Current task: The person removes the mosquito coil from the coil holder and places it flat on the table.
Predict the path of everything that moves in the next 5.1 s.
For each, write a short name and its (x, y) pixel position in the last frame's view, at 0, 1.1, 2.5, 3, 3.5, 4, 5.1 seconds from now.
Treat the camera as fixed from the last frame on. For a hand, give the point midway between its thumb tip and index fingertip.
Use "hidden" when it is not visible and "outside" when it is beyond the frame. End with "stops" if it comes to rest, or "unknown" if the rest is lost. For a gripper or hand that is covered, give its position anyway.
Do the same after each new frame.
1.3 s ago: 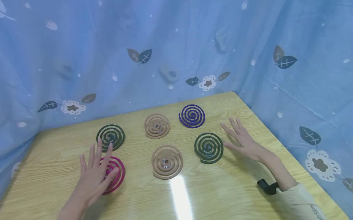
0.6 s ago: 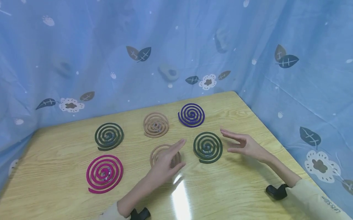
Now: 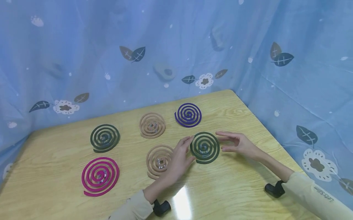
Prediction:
dark green mosquito coil: (205, 147) (205, 147) (206, 144) (210, 145) (214, 145) (219, 145) (228, 148)
left hand: (195, 147) (195, 148) (197, 148) (200, 148) (205, 149) (210, 149) (219, 150)
right hand: (221, 142) (217, 144) (221, 142) (224, 142) (228, 142) (233, 142) (242, 145)

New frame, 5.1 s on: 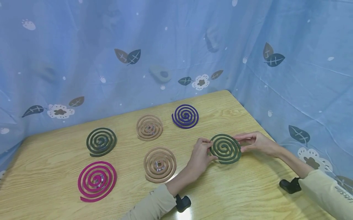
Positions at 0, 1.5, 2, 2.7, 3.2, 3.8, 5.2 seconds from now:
left hand: (217, 151) (219, 153) (217, 154) (217, 153) (217, 153) (217, 155) (190, 114)
right hand: (239, 145) (239, 148) (237, 149) (237, 149) (237, 149) (237, 149) (213, 118)

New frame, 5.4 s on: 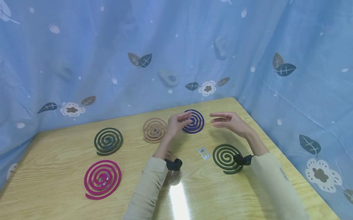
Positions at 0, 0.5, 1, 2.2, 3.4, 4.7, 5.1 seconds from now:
purple mosquito coil: (192, 122) (192, 122) (192, 121) (192, 120) (195, 117) (201, 118) (204, 118)
left hand: (192, 116) (186, 116) (184, 116) (183, 117) (183, 118) (192, 119) (195, 120)
right hand: (214, 120) (211, 118) (208, 120) (205, 119) (206, 117) (214, 118) (217, 118)

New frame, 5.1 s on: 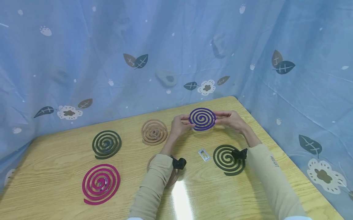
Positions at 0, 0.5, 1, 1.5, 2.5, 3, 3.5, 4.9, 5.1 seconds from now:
purple mosquito coil: (202, 119) (205, 117) (210, 119) (213, 120) (215, 122) stops
left hand: (194, 121) (197, 121) (202, 121) (205, 124) (207, 125) (207, 126) stops
right hand: (216, 118) (219, 117) (224, 118) (226, 119) (228, 121) stops

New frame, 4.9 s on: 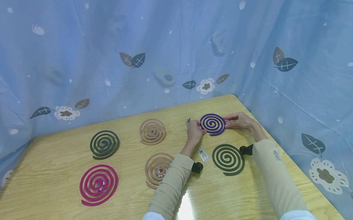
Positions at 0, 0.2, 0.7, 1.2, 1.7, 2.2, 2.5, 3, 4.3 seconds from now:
left hand: (205, 128) (205, 128) (205, 127) (204, 123) (202, 123) (183, 142) (172, 153) (145, 169) (147, 171)
right hand: (227, 123) (227, 123) (227, 123) (230, 120) (226, 122) (216, 136) (213, 148) (200, 166) (175, 168)

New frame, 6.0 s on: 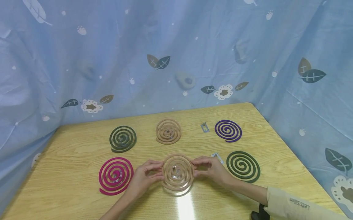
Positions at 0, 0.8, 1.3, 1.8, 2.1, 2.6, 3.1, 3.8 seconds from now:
tan mosquito coil: (178, 175) (184, 177) (188, 177) (192, 180) (194, 181) (196, 182) (199, 183) (200, 180)
left hand: (165, 173) (171, 176) (176, 175) (179, 180) (181, 181) (184, 184) (186, 185) (188, 182)
right hand: (193, 170) (199, 171) (203, 172) (207, 176) (209, 177) (211, 178) (214, 181) (215, 179)

